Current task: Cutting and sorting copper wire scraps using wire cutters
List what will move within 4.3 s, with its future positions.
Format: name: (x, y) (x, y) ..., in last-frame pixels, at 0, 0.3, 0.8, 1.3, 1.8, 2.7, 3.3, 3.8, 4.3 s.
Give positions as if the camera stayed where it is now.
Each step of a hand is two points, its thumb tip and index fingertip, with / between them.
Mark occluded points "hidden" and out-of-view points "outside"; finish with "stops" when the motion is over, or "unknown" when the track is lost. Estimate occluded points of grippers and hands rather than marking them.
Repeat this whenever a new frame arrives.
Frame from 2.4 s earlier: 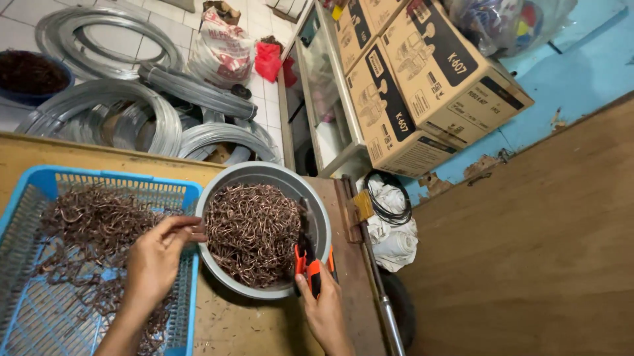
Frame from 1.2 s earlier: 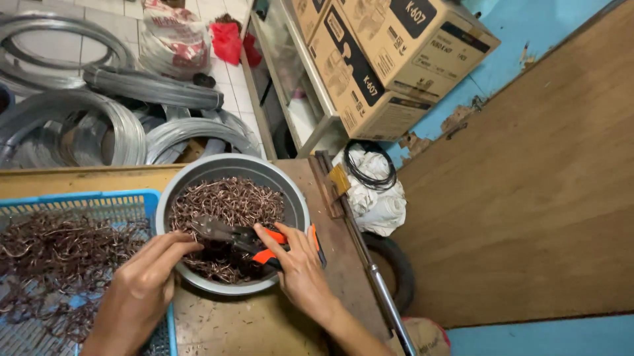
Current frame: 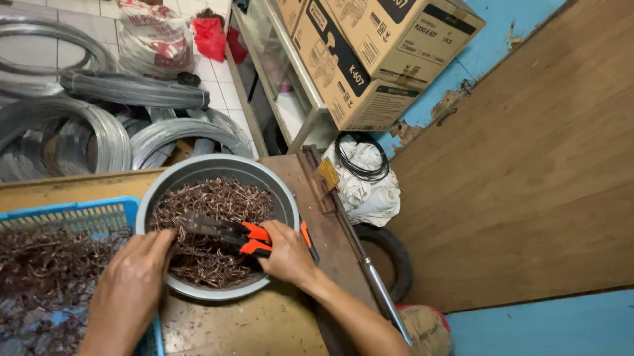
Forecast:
orange and black wire cutters: (232, 233) (242, 225) (247, 226) (237, 232) stops
left hand: (168, 255)/(172, 241) (188, 240)/(184, 238) (167, 248)/(164, 228) (102, 284)/(77, 289) (77, 279)/(67, 284) (103, 289)/(87, 269) (95, 281)/(97, 263) (100, 279)/(97, 273) (107, 283)/(96, 265)
right hand: (261, 254)/(258, 230) (271, 248)/(277, 239) (268, 246)/(266, 228) (265, 253)/(258, 232) (264, 250)/(258, 231) (266, 247)/(259, 229) (264, 250)/(265, 227) stops

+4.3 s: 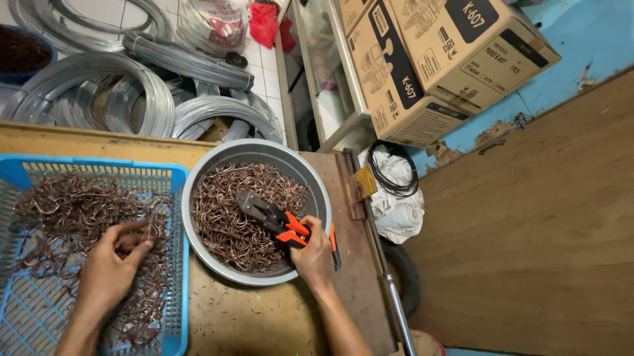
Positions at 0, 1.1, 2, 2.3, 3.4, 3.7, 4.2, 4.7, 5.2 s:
orange and black wire cutters: (274, 220) (276, 219) (276, 219) (276, 219) (275, 220) (277, 216) (296, 224) (292, 248) (261, 252)
small bunch of copper wire scraps: hidden hidden hidden hidden hidden (162, 233) (170, 222) (200, 213) (219, 221)
left hand: (150, 244)/(142, 224) (143, 258)/(145, 221) (135, 257)/(143, 214) (131, 250)/(146, 223) (137, 245)/(119, 253) (170, 239)/(162, 241) (172, 228)/(165, 217) (194, 227)/(190, 211) (216, 233)/(212, 223)
right hand: (297, 244)/(302, 224) (295, 240)/(302, 223) (295, 241)/(303, 225) (296, 241)/(303, 224) (296, 243)/(302, 224) (304, 247)/(303, 235) (293, 246)/(303, 253) (302, 288)/(299, 273) (270, 292)/(275, 283)

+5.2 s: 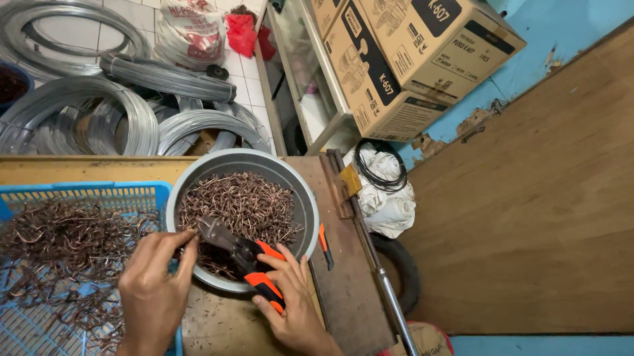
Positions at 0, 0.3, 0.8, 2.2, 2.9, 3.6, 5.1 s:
orange and black wire cutters: (244, 257) (242, 256) (244, 254) (268, 241) (265, 234) (270, 223) (260, 218)
small bunch of copper wire scraps: (198, 230) (201, 230) (203, 230) (222, 237) (222, 224) hidden hidden
left hand: (196, 243)/(191, 233) (199, 247)/(194, 234) (205, 244)/(200, 231) (214, 238)/(221, 242) (215, 230)/(222, 234) (228, 236)/(221, 226) (134, 285)/(135, 264)
right hand: (256, 295)/(260, 286) (254, 295)/(258, 284) (257, 287)/(263, 276) (283, 270)/(298, 239) (280, 260)/(291, 243) (286, 251)/(295, 237) (274, 242)/(284, 232)

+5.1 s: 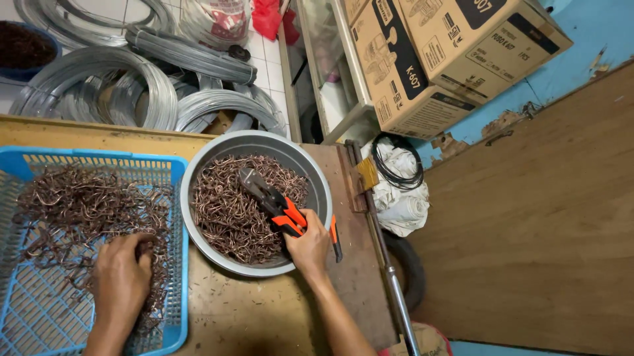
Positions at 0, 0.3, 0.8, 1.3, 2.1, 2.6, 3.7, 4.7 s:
orange and black wire cutters: (273, 202) (271, 202) (272, 203) (272, 203) (304, 207) (298, 222) (307, 223) (309, 221)
small bunch of copper wire scraps: hidden hidden hidden (164, 229) (187, 212) (208, 230) (230, 219) (244, 217)
left hand: (146, 255)/(148, 235) (146, 244)/(148, 234) (153, 247)/(141, 235) (161, 236)/(159, 232) (189, 222)/(189, 216) (209, 232)/(191, 226) (227, 217)/(239, 213) (243, 220)/(245, 222)
right hand: (286, 228)/(297, 218) (285, 229)/(298, 216) (282, 227)/(298, 215) (284, 230)/(299, 215) (301, 232)/(310, 230) (299, 256)/(304, 237) (307, 254)/(313, 250) (310, 253)/(316, 250)

